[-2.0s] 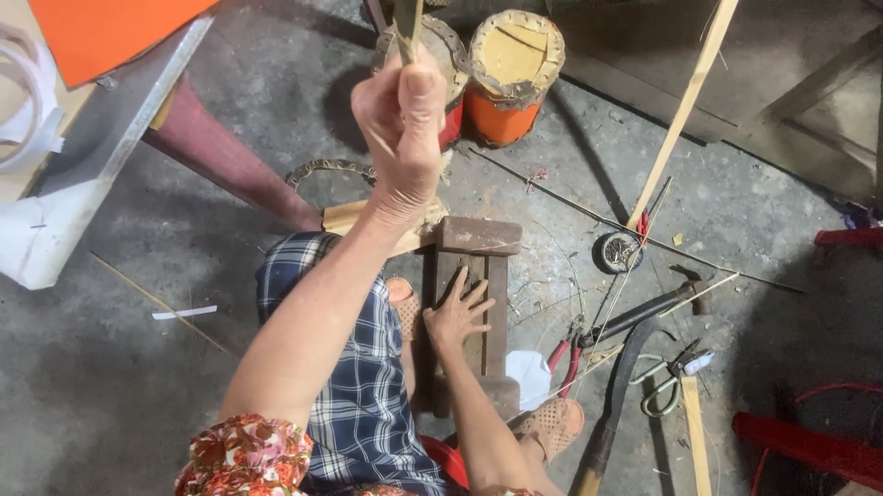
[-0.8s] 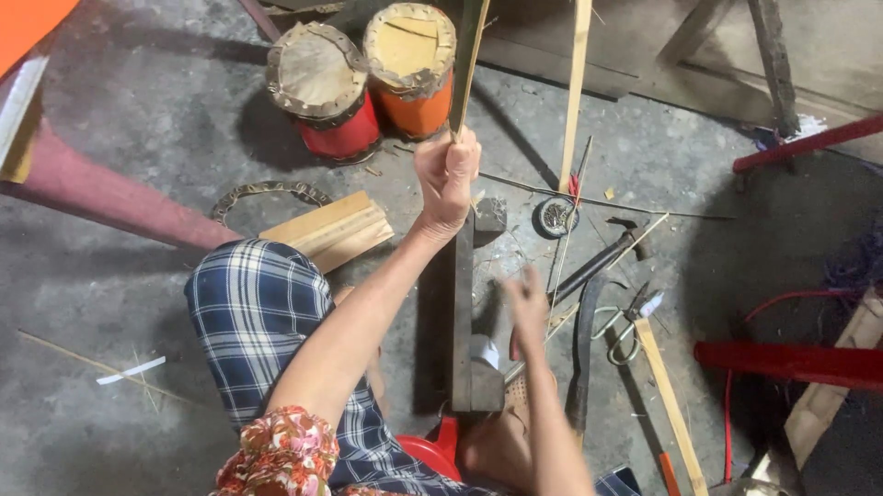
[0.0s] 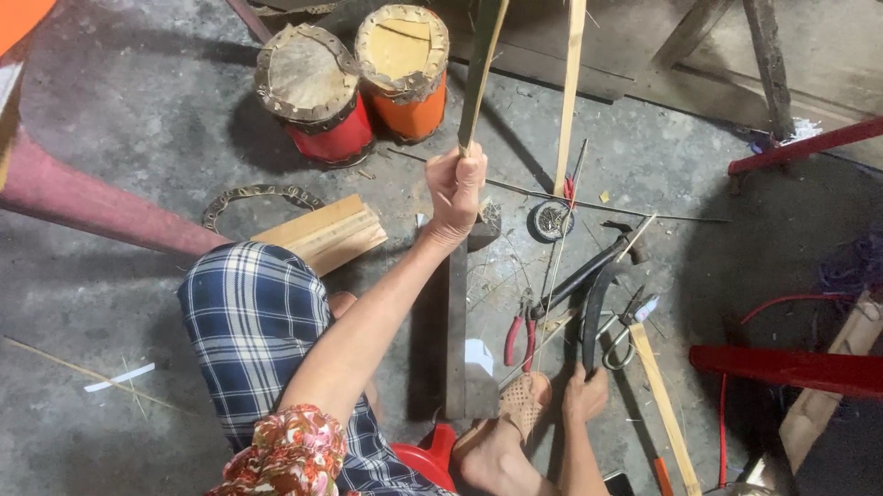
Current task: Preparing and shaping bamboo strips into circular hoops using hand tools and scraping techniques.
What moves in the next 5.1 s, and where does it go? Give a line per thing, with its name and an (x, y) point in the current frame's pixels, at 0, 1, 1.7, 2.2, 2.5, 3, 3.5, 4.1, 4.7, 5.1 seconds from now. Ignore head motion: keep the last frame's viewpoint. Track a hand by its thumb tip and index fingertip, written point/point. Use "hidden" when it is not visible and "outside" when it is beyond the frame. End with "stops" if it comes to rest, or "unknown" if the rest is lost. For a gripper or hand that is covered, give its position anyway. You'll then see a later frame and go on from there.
green-backed bamboo strip: (468, 131) (474, 133) (470, 143) (464, 155) (466, 160) (471, 152) (491, 151) (502, 150) (496, 153) (492, 147)
curved billhook knife: (589, 338) (512, 259) (510, 256) (534, 247) (524, 253) (526, 243) (530, 245) (503, 257) (505, 254) (516, 244)
left hand: (481, 158)/(482, 178) (483, 155)/(480, 187) (478, 169)/(475, 197) (475, 180)/(470, 203) (475, 186)/(472, 208) (481, 178)/(476, 206) (501, 174)/(493, 204) (506, 172)/(496, 200) (504, 172)/(496, 202) (499, 173)/(493, 203)
right hand: (580, 364)/(589, 371) (502, 292)/(501, 299) (505, 292)/(508, 299) (514, 287)/(514, 292) (514, 285)/(514, 292) (513, 284)/(512, 291) (514, 284)/(519, 290) (493, 286)/(494, 295) (496, 287)/(499, 293) (509, 286)/(510, 291)

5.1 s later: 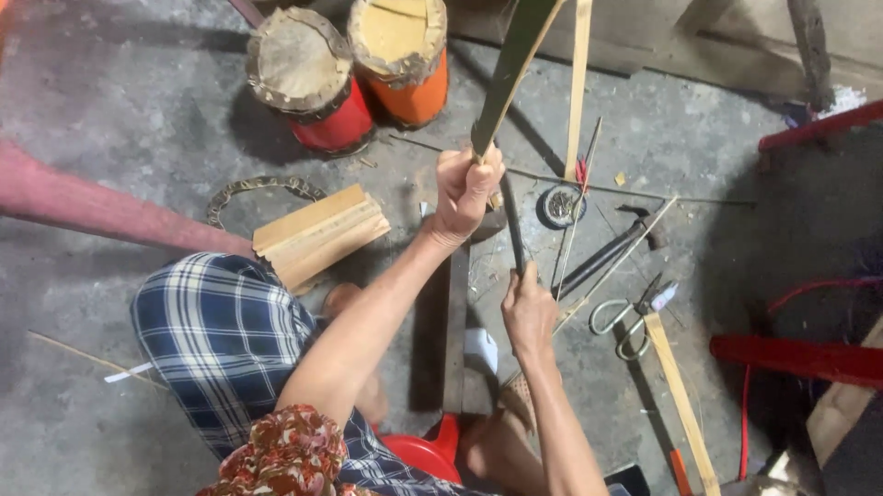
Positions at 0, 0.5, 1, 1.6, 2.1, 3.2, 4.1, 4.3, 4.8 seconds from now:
green-backed bamboo strip: (483, 135) (472, 138) (494, 139) (502, 135) (482, 144) (468, 145) (481, 136) (492, 141) (496, 143)
curved billhook knife: (516, 237) (526, 233) (516, 233) (517, 242) (510, 238) (540, 213) (529, 217) (512, 229) (513, 234)
right hand: (514, 278)/(516, 283) (518, 273)/(521, 280) (515, 272)/(521, 274) (513, 275)/(519, 278) (509, 271)/(513, 278) (531, 254)/(533, 260) (524, 255)/(532, 257) (513, 265)/(520, 269) (513, 263)/(519, 270)

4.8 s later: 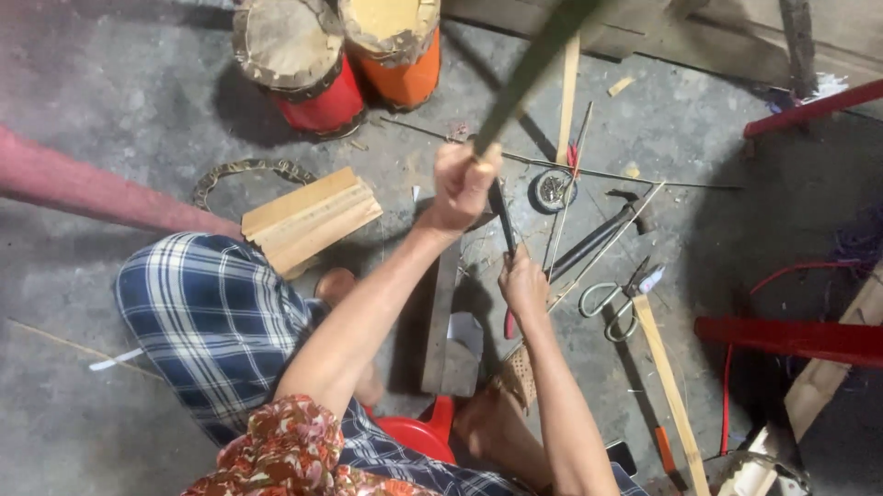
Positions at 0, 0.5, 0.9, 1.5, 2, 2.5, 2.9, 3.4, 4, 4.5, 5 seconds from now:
green-backed bamboo strip: (488, 135) (210, 112) (177, 132) (224, 126) (371, 133) (436, 196) (443, 307) (462, 331) (427, 453) (413, 417) (443, 394)
curved billhook knife: (506, 227) (520, 243) (508, 260) (498, 263) (502, 289) stops
left hand: (481, 158)/(483, 184) (175, 128)/(270, 165) (127, 148)/(226, 180) (213, 129)/(296, 168) (365, 152)/(426, 194) (363, 153)/(401, 152) (158, 91)/(222, 88) (129, 78)/(129, 105) (384, 328)/(311, 387) (473, 387)/(406, 412) (474, 365)/(445, 377)
right hand: (507, 257)/(513, 263) (518, 279)/(525, 284) (511, 289)/(524, 290) (494, 283)/(513, 284) (658, 326)/(650, 298) (807, 410)/(809, 425) outside outside outside/(805, 492) (722, 419)/(689, 459) (632, 418)/(573, 418)

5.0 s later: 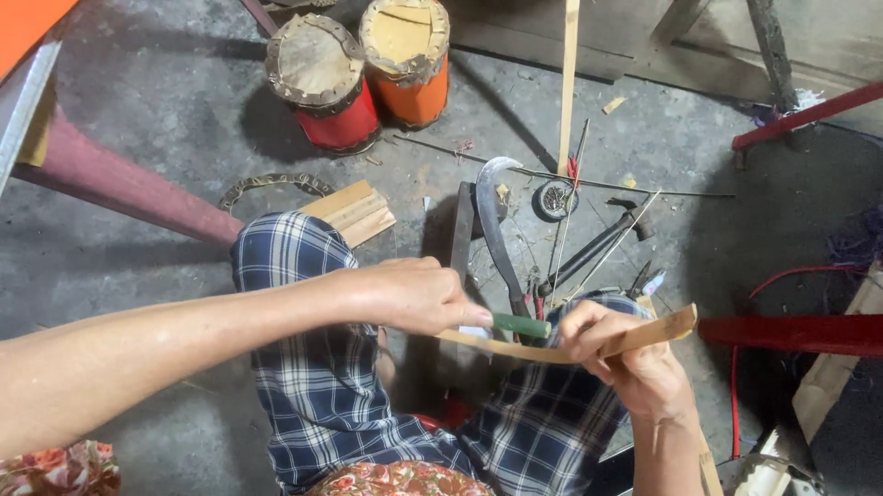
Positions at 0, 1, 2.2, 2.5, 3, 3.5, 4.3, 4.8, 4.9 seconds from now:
green-backed bamboo strip: (462, 339) (517, 342) (491, 335) (496, 330) (436, 316) (444, 322) (455, 331) (473, 334) (458, 303)
left hand: (489, 314)/(459, 334) (502, 330)/(446, 344) (500, 336)/(457, 341) (499, 331)/(465, 341) (478, 274)/(464, 328) (511, 327)/(504, 327) (499, 294)/(472, 313) (477, 227)/(473, 238) (465, 198)/(462, 205)
right hand: (636, 340)/(582, 351) (552, 359)/(513, 333) (497, 345)/(487, 347) (501, 339)/(494, 346) (490, 329)/(499, 341) (479, 333)/(487, 350) (473, 306)/(470, 318) (641, 224)/(609, 222) (668, 235)/(645, 230)

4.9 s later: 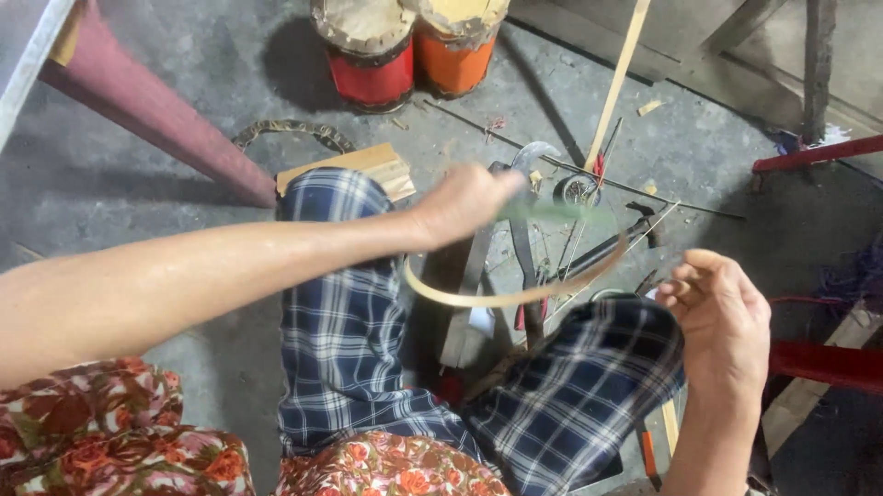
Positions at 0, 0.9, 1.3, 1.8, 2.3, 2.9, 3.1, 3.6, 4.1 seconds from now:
green-backed bamboo strip: (483, 300) (493, 428) (489, 384) (498, 357) (416, 293) (441, 321) (450, 331) (472, 356) (479, 381)
left hand: (508, 195)/(503, 201) (464, 266)/(449, 313) (457, 219)/(446, 265) (506, 281)/(476, 321) (514, 320)/(477, 333) (506, 345)/(485, 349) (503, 350)/(484, 351) (499, 324)/(460, 361) (463, 349)/(453, 366)
right hand: (719, 268)/(693, 258) (629, 279)/(622, 253) (732, 309)/(711, 287) (618, 316)/(615, 279) (495, 342)/(502, 369) (503, 356)/(522, 389) (501, 358)/(520, 393) (507, 367)/(511, 401) (506, 375)/(487, 397)

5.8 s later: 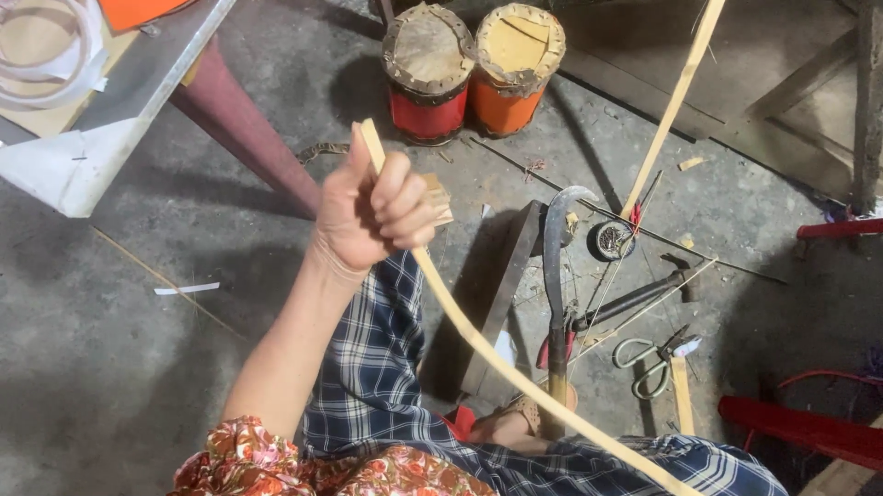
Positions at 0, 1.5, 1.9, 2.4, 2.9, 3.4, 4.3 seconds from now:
green-backed bamboo strip: (490, 358) (559, 108) (553, 114) (545, 119) (597, 142) (622, 152) (625, 161)
curved billhook knife: (555, 300) (555, 300) (584, 290) (619, 296) (618, 254) (619, 235) (648, 229)
left hand: (345, 122)/(366, 201) (589, 125)/(576, 152) (571, 137)/(563, 156) (569, 138)/(561, 158) (617, 157)/(602, 173) (644, 160)/(618, 184) (650, 170)/(622, 185)

